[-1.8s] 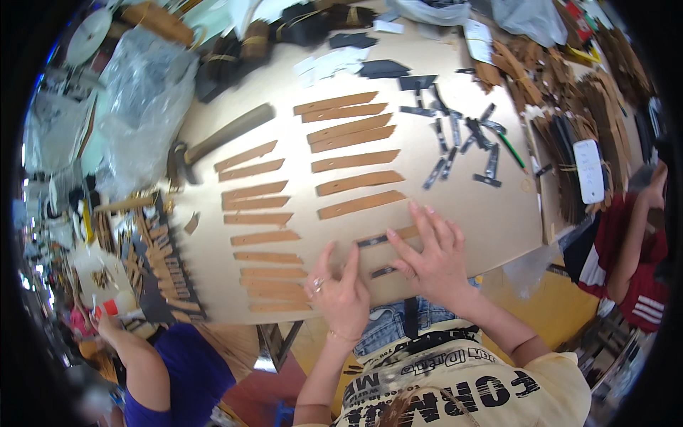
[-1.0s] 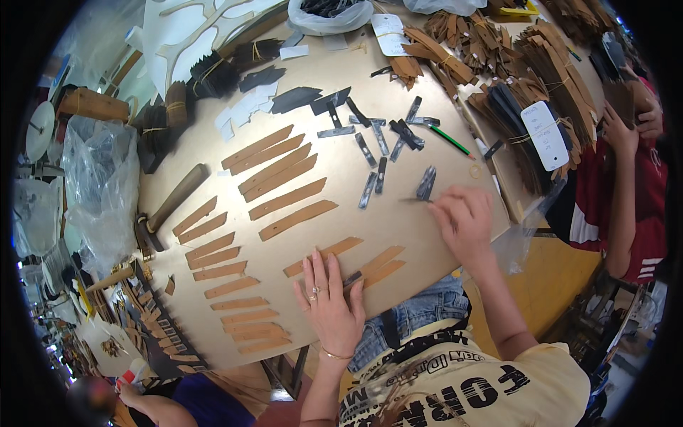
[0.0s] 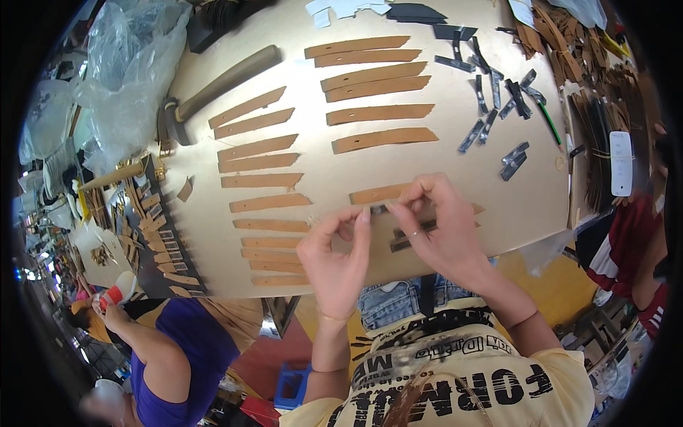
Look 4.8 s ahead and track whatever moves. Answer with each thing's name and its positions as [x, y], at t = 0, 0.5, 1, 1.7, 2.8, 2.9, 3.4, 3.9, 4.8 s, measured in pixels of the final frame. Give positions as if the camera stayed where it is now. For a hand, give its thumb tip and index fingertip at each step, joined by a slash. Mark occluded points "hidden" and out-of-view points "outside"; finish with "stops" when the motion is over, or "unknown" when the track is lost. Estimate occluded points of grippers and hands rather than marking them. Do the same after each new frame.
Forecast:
tan leather strap: [384, 139] [384, 139] [384, 139] [384, 139] [389, 155] [388, 155] [389, 156] [395, 166] [390, 166]
small black strip: [379, 209] [378, 197] [378, 196] [379, 195] hidden hidden [380, 199] stops
small black strip: [514, 154] [514, 154] [514, 154] [514, 154] [508, 152] [467, 173] [345, 213] [349, 211] [379, 175]
left hand: [364, 214]/[359, 213] [364, 202]/[359, 203] [367, 201]/[361, 201] [350, 229]/[362, 198] [400, 192]/[386, 157] [406, 203]/[406, 175] [329, 224]/[327, 220] [358, 208]/[355, 200] [369, 183]/[366, 181]
right hand: [396, 209]/[410, 198] [393, 196]/[406, 184] [394, 196]/[405, 188] [399, 222]/[406, 188] [508, 159]/[514, 146] [474, 180]/[482, 159] [396, 191]/[395, 162] [395, 201]/[393, 163] [400, 177]/[407, 152]

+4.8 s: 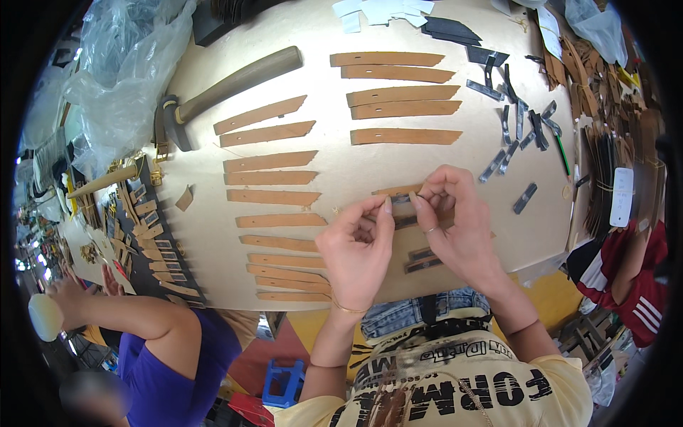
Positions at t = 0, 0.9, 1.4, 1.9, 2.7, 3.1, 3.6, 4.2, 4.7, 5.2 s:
tan leather strap: [406, 137] [406, 137] [406, 137] [406, 137] [406, 137] [406, 137] [406, 137] [406, 137] [406, 137] [416, 155]
small black strip: [524, 199] [524, 199] [524, 199] [524, 199] [511, 196] [509, 214] [490, 243] [478, 254] [426, 236] [401, 217]
left hand: [386, 204]/[382, 201] [383, 200]/[380, 199] [376, 217]/[385, 193] [368, 222]/[383, 193] [475, 229]/[489, 206] [497, 227]/[495, 218] [452, 248]/[476, 240] [462, 273]/[462, 244] [386, 234]/[395, 223] [367, 226]/[372, 214]
right hand: [418, 200]/[429, 177] [411, 198]/[428, 183] [414, 197]/[409, 186] [419, 218]/[421, 182] [518, 192]/[526, 188] [522, 211]/[522, 210] [527, 197]/[535, 176] [496, 248]/[512, 219] [452, 229]/[460, 194] [410, 213]/[410, 161]

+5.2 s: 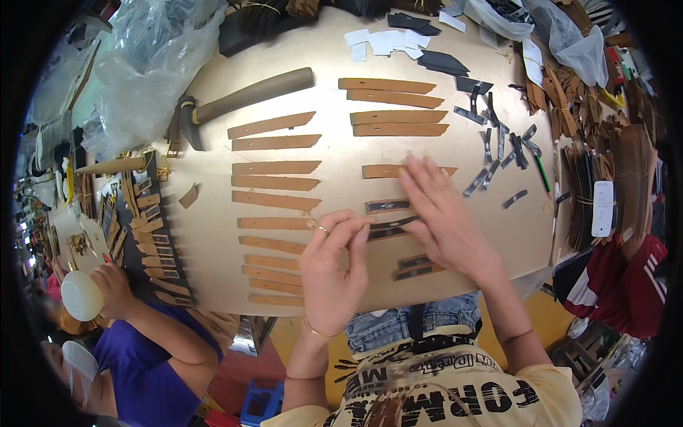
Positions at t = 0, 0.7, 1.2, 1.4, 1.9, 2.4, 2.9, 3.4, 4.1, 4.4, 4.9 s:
small black strip: [393, 223] [393, 177] [388, 168] [387, 168] [386, 167] [380, 172] [384, 173] [379, 171] [384, 171] [378, 172] [391, 172]
left hand: [361, 232]/[366, 221] [380, 193]/[372, 192] [374, 184]/[366, 181] [374, 184]/[366, 182] [373, 185]/[365, 180] [358, 211]/[372, 177] [350, 201]/[359, 169] [362, 181]/[358, 171] [358, 183]/[361, 169] [352, 184]/[356, 176] [371, 197]/[363, 165]
right hand: [401, 224]/[402, 177] [409, 185]/[407, 162] [406, 181]/[423, 157] [406, 181]/[425, 159] [403, 182]/[422, 167] [408, 193]/[393, 171] [483, 197]/[487, 172] [476, 218]/[479, 203] [404, 197]/[394, 169] [404, 195]/[397, 169] [422, 200]/[414, 172]

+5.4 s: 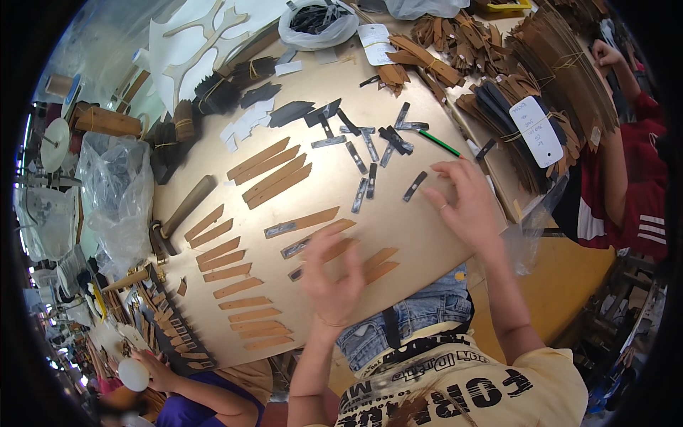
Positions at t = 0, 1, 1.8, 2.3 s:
tan leather strap: [280, 187] [279, 188] [278, 207] [278, 207]
small black strip: [415, 186] [292, 263] [302, 226] [295, 218]
left hand: [354, 246]/[345, 241] [285, 276]/[274, 269] [286, 237]/[283, 225] [269, 222]/[260, 210]
right hand: [432, 188]/[440, 170] [290, 222]/[281, 188] [302, 229]/[296, 222] [300, 215]/[289, 176]

